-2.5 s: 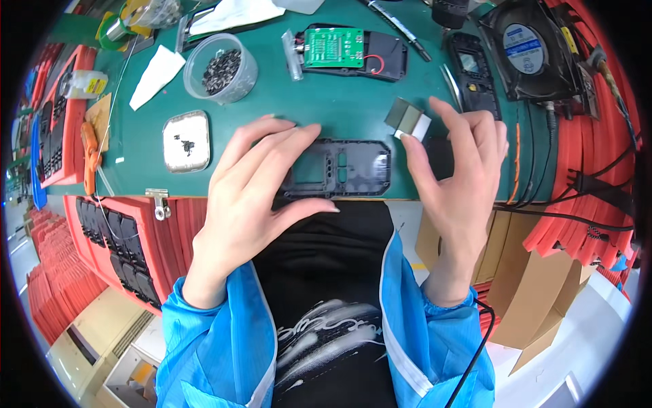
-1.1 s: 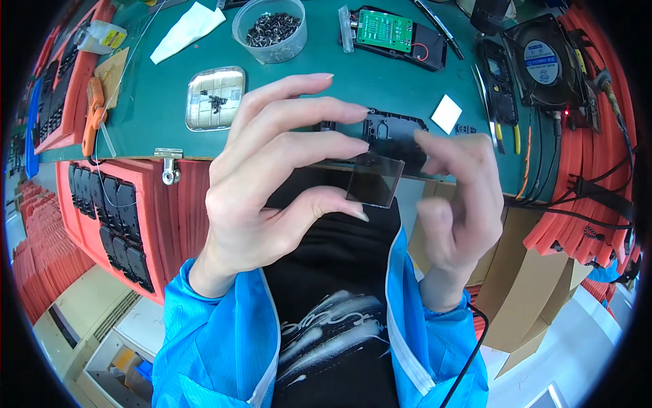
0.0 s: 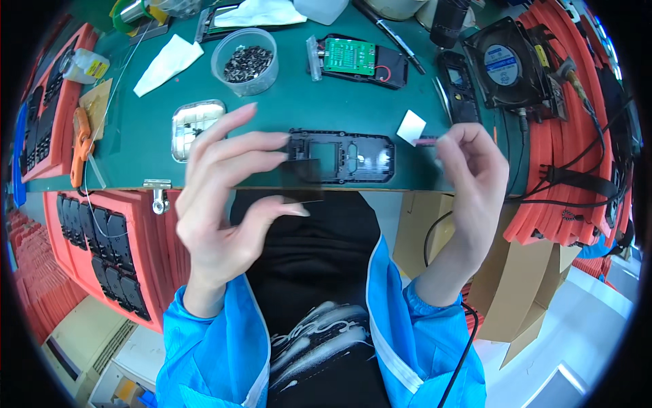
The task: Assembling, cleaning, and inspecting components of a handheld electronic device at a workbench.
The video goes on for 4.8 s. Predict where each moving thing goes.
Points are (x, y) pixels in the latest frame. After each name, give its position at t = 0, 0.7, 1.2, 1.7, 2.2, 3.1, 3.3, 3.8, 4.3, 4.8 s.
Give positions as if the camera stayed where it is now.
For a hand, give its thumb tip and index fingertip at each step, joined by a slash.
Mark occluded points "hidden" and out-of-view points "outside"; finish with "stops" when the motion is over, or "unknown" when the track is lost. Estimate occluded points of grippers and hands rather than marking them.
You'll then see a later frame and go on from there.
dark tinted glass LCD panel: (302, 181) (282, 183) (295, 207) (303, 228) (275, 269) (314, 228) (301, 216) (305, 205) (304, 203) (302, 209)
small pink connector strip: (427, 141) (418, 130) stops
left hand: (298, 199)/(277, 157) (277, 202)/(255, 162) (292, 231)/(264, 191) (296, 246)/(279, 216) (278, 274)/(251, 256) (312, 252)/(285, 209) (299, 238)/(274, 202) (301, 227)/(278, 192) (303, 223)/(278, 188) (301, 229)/(277, 195)
right hand: (436, 144)/(441, 143) (483, 358)/(472, 353) outside outside outside unknown

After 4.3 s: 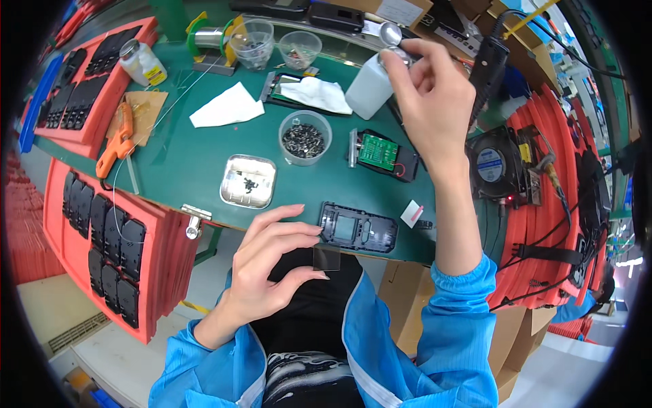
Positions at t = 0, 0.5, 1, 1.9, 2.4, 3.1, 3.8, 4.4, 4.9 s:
dark tinted glass LCD panel: (326, 258) (324, 262) (323, 258) (334, 222) (344, 228) (341, 229) (344, 233) (337, 232) (340, 236)
white cleaning cloth: (317, 94) (314, 92) (428, 129) (393, 197) (373, 230) (387, 229) (370, 249) (377, 252) (371, 254)
left hand: (321, 273)/(310, 243) (318, 277)/(309, 248) (314, 271)/(308, 242) (319, 241)/(314, 206) (335, 248)/(330, 210) (333, 245)/(326, 209) (339, 249)/(328, 211) (327, 244)/(319, 211) (322, 245)/(323, 216)
right hand: (374, 66)/(392, 57) (334, 108)/(338, 101) (455, 95)/(446, 107) (407, 76)/(414, 54) (367, 259)/(358, 225) (369, 254)/(369, 219) (369, 275)/(353, 245) (372, 279)/(360, 249) (367, 284)/(351, 254)

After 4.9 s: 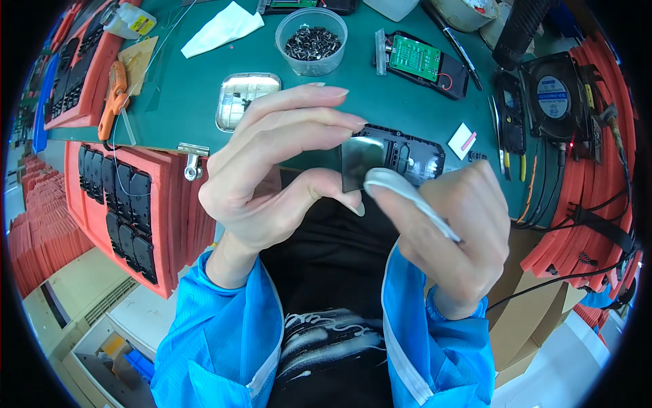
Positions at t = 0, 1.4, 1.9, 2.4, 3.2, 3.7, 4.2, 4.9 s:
dark tinted glass LCD panel: (363, 163) (346, 165) (348, 169) (361, 184) (357, 174) (364, 185) (374, 213) (398, 217)
white cleaning cloth: (405, 192) (395, 191) (443, 178) (462, 169) (417, 230) (456, 167) (389, 215) (416, 202)
left hand: (339, 176)/(336, 135) (353, 231)/(322, 137) (353, 237)/(324, 136) (352, 249)/(331, 152) (358, 239)/(328, 147) (356, 248)/(334, 155) (365, 250)/(351, 199) (371, 254)/(385, 191)
right hand: (400, 233)/(376, 189) (396, 235)/(368, 189) (418, 210)/(414, 171) (430, 210)/(433, 153) (396, 243)/(393, 225) (431, 199)/(431, 157) (427, 184)/(366, 206) (405, 235)/(387, 196)

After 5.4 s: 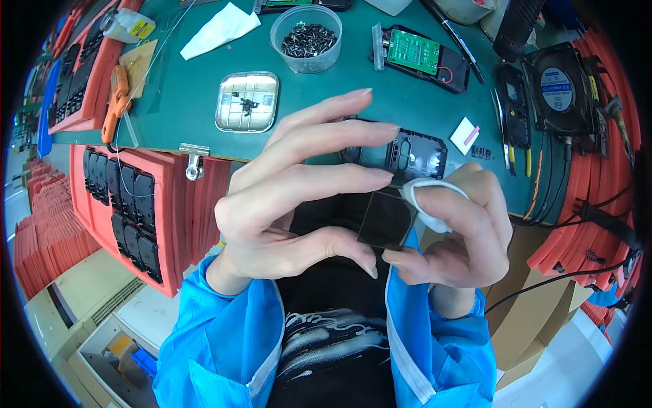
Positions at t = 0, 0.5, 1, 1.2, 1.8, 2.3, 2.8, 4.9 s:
dark tinted glass LCD panel: (387, 219) (378, 205) (367, 197) (360, 189) (354, 182) (359, 187) stops
white cleaning cloth: (428, 196) (453, 199) (403, 216) (412, 230) (405, 220) (383, 221) (394, 208) (427, 196)
left hand: (377, 267)/(377, 178) (377, 244)/(364, 174) (377, 235)/(355, 168) (368, 227)/(347, 161) (357, 215)/(336, 158) (360, 219)/(335, 164) (361, 217)/(337, 168) (352, 206)/(341, 163)
right hand: (364, 288)/(414, 190) (405, 233)/(439, 188) (399, 256)/(374, 210) (406, 258)/(386, 222) (403, 253)/(378, 215) (390, 258)/(362, 220) (395, 257)/(363, 199) (409, 246)/(396, 192)

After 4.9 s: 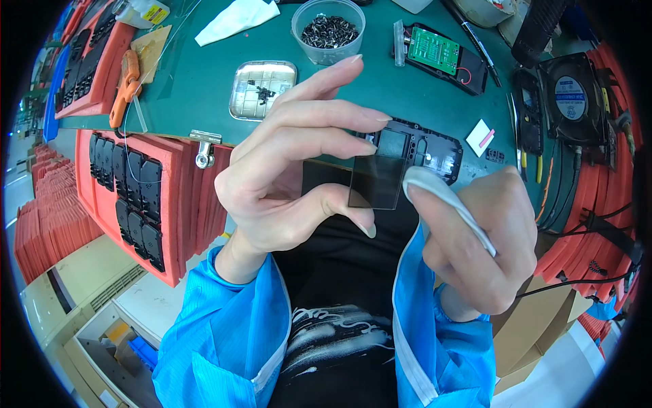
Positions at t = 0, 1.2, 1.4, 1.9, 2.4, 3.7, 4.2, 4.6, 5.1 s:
dark tinted glass LCD panel: (376, 183) (344, 176) (339, 172) (327, 154) (377, 178) (395, 148) stops
white cleaning cloth: (442, 195) (441, 6) outside outside stops
left hand: (368, 201)/(359, 156) (345, 198)/(332, 146) (343, 197)/(328, 141) (341, 197)/(316, 126) (373, 222)/(360, 148) (374, 186)/(381, 108) (370, 179)/(382, 106) (369, 178)/(382, 102) (368, 179)/(383, 100)
right hand: (422, 244)/(415, 189) (445, 26)/(456, 11) outside (417, 50)/(415, 15) (376, 215)/(414, 148) (413, 174)/(423, 139) (412, 172)/(419, 136) (412, 171)/(425, 141) (417, 177)/(426, 158)

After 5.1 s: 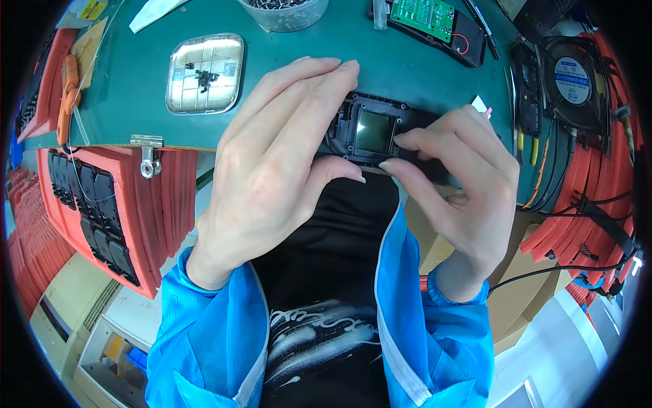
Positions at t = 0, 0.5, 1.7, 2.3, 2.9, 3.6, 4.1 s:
white square backlight sheet: (479, 104) (479, 104) (479, 104) (485, 118) (261, 201) (73, 302) (87, 252)
small pink connector strip: (489, 112) (489, 112) (496, 133) hidden hidden hidden (272, 318)
left hand: (344, 168)/(361, 72) (341, 169)/(358, 71) (333, 162)/(349, 68) (343, 163)/(359, 70) (302, 235)/(254, 136) (150, 311)/(72, 258) (149, 256)/(84, 222)
right hand: (403, 164)/(415, 142) (496, 143)/(506, 135) (501, 135)/(512, 129) (465, 143)/(494, 123) (314, 214)/(320, 143) (260, 228)/(226, 128) (208, 265)/(146, 219)

